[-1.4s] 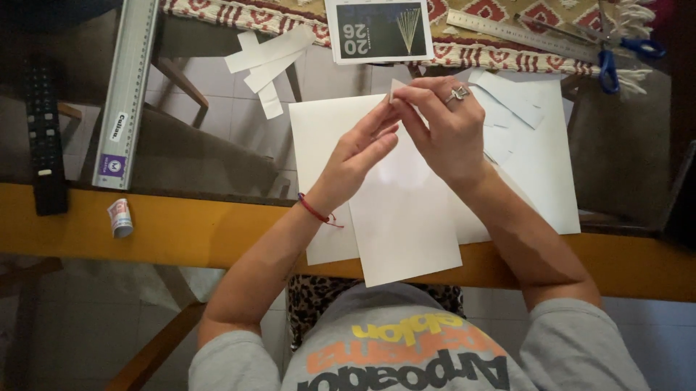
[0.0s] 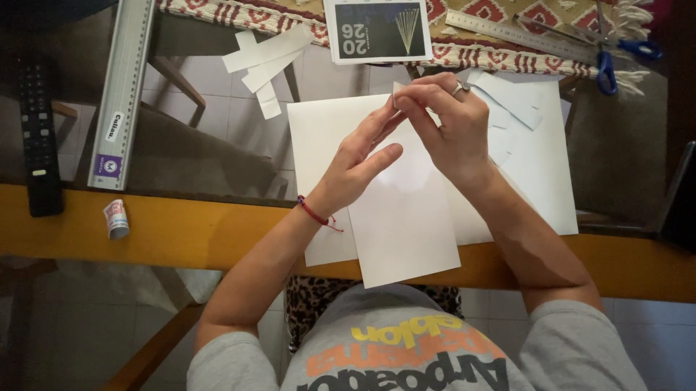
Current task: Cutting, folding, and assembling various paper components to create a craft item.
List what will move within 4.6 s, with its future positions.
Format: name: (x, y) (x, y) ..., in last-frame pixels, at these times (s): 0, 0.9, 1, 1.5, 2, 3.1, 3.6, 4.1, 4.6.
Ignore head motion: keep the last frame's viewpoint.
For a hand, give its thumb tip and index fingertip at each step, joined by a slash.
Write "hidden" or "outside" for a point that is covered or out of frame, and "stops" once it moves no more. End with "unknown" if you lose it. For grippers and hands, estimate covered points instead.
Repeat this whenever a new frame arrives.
black adhesive strip: (394, 100) (391, 99) (392, 98) (393, 99) (401, 108) (361, 196) (377, 113) (441, 140) (400, 178)
white backing paper strip: (398, 89) (396, 86) (397, 85) (397, 85) hidden (281, 40) hidden hidden hidden
left hand: (401, 150)/(399, 98) (399, 146)/(392, 93) (401, 147)/(394, 94) (404, 149)/(394, 92) (404, 147)/(401, 101) (323, 122)/(337, 133) (330, 92)/(337, 100) (382, 146)/(396, 133) (363, 184)/(365, 181)
right hand: (400, 99)/(400, 93) (398, 99)/(397, 91) (399, 98)/(398, 92) (400, 98)/(399, 93) (403, 105)/(406, 104) (324, 13)/(313, 2) (412, 134)/(424, 114) (465, 143)/(469, 140) (438, 169)/(437, 172)

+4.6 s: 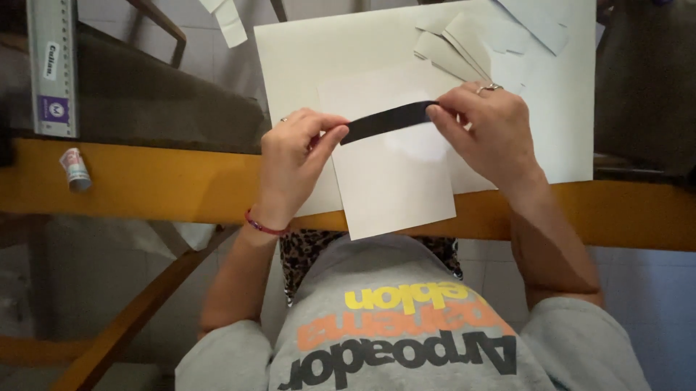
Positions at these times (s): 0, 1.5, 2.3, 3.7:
black adhesive strip: (389, 119) (381, 110) stops
left hand: (345, 127)/(348, 123) (342, 107)/(326, 116) (339, 105)/(323, 119) (349, 124)/(359, 99)
right hand: (435, 108)/(435, 112) (418, 94)/(438, 103) (414, 95)/(438, 103) (422, 94)/(394, 91)

